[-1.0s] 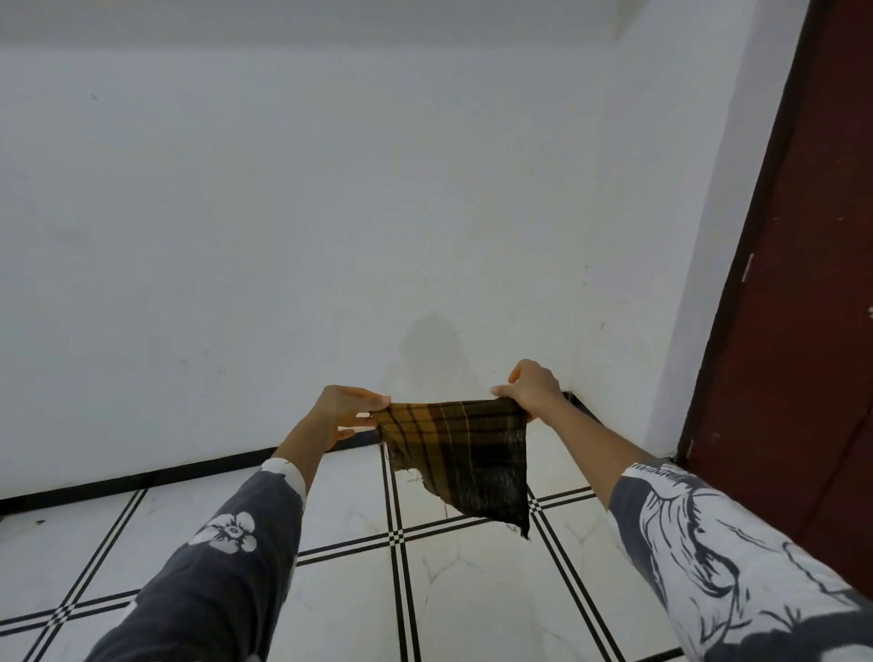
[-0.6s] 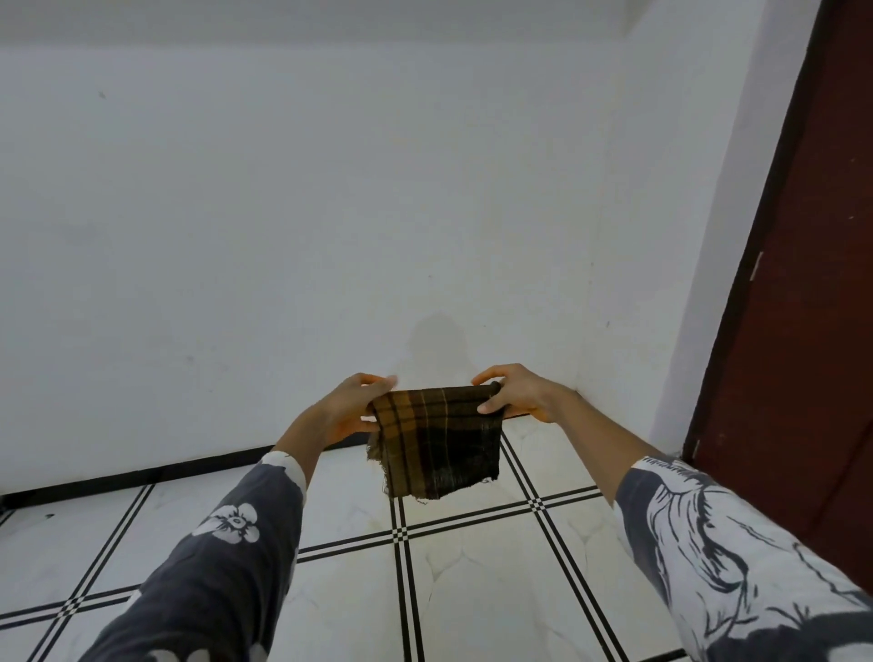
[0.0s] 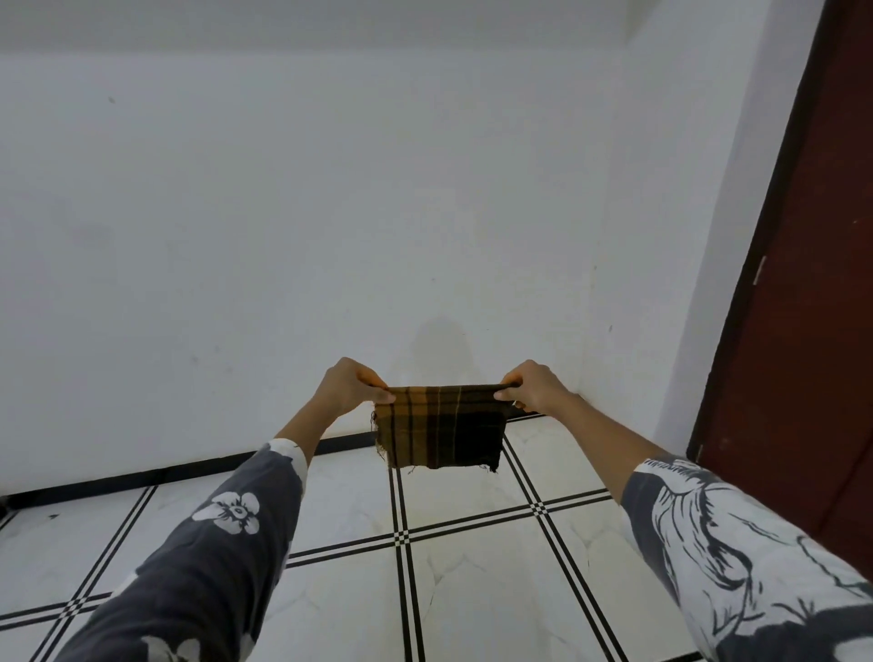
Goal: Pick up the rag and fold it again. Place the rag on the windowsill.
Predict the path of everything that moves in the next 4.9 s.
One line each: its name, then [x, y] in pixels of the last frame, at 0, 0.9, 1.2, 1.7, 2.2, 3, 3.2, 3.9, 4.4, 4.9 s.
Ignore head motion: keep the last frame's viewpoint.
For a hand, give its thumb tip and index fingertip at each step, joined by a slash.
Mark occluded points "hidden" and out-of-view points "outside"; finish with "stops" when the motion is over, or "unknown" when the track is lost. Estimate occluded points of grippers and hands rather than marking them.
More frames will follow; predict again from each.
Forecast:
brown and black plaid rag: [441, 426] [430, 491] [427, 457] [429, 450] [421, 437] outside outside hidden hidden hidden
left hand: [395, 395]/[389, 393] [390, 472]/[392, 464] [378, 443]/[368, 421] [369, 447]/[370, 427] [364, 404]/[379, 408] outside outside unknown
right hand: [494, 394]/[498, 395] [470, 474]/[472, 468] [484, 437]/[485, 418] [473, 427]/[473, 411] [476, 402]/[468, 409] outside unknown

